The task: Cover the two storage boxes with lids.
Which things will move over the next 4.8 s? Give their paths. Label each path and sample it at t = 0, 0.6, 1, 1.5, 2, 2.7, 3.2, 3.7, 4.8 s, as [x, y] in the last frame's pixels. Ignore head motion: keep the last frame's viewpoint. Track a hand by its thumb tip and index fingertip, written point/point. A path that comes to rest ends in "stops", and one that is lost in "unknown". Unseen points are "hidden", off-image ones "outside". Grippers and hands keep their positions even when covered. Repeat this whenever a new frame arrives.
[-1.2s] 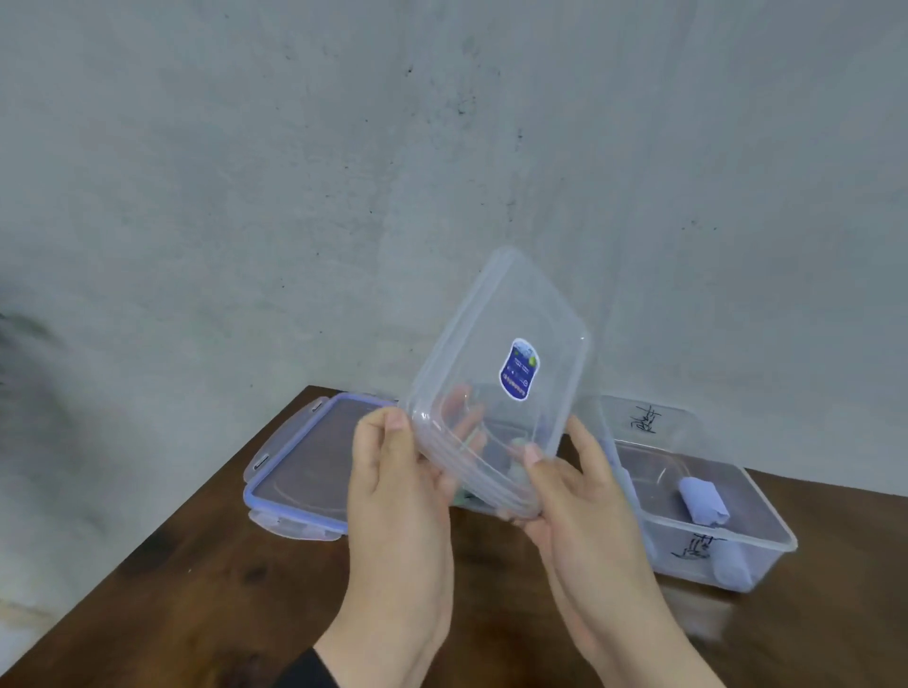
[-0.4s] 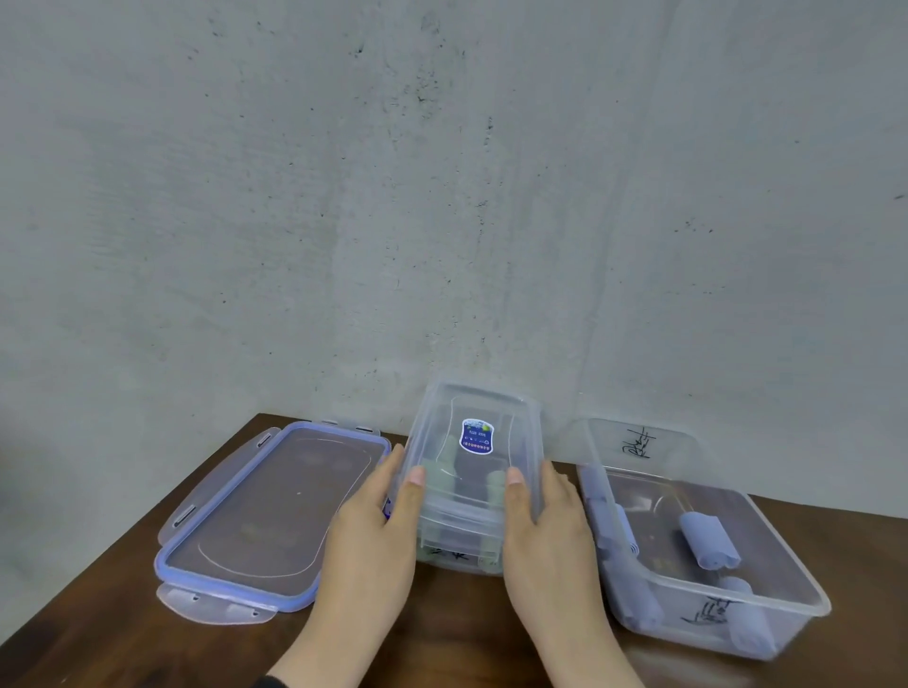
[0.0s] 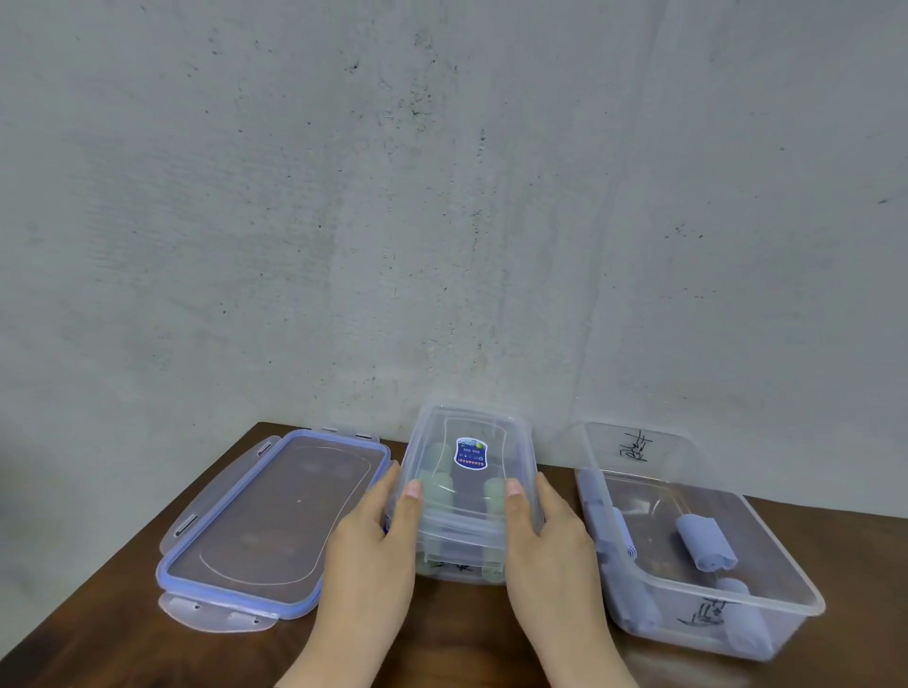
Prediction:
large clear lid with light blue rim: [281, 518] [281, 518] [281, 518] [281, 518] [281, 518] [292, 504] [276, 493] [283, 389] [674, 516]
left hand: [412, 480]/[412, 458] [404, 480]/[418, 464] [416, 477]/[387, 462] [428, 488]/[418, 456] [420, 480]/[422, 451] [351, 572]/[324, 582] [305, 545]/[289, 578] [43, 463]/[117, 468] [629, 557]/[653, 609]
right hand: [512, 480]/[506, 468] [506, 474]/[509, 456] [545, 475]/[543, 481] [504, 496]/[516, 463] [514, 493]/[513, 461] [431, 640]/[413, 598] outside/[400, 680] outside/[423, 625] [851, 559]/[788, 565]

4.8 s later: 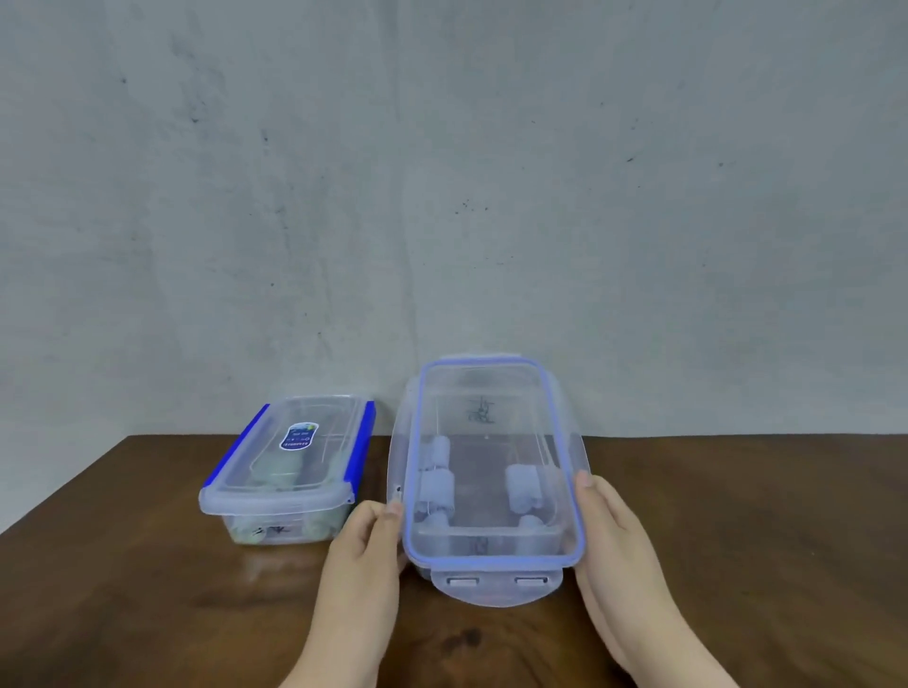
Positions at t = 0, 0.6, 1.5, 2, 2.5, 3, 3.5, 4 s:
large clear lid with light blue rim: [490, 462] [477, 462] [474, 462] [477, 463] [475, 462] [474, 463] [472, 472] [476, 478]
left hand: [397, 501]/[412, 542] [388, 484]/[403, 527] [397, 480]/[397, 452] [401, 457]/[388, 427] [419, 460]/[418, 439] [418, 459]/[404, 431] [496, 575]/[478, 496] [498, 585]/[474, 512]
right hand: [580, 473]/[540, 486] [564, 468]/[534, 495] [554, 462]/[521, 483] [570, 434]/[559, 410] [533, 457]/[505, 433] [534, 457]/[518, 432] [468, 411]/[474, 390] [451, 404]/[464, 407]

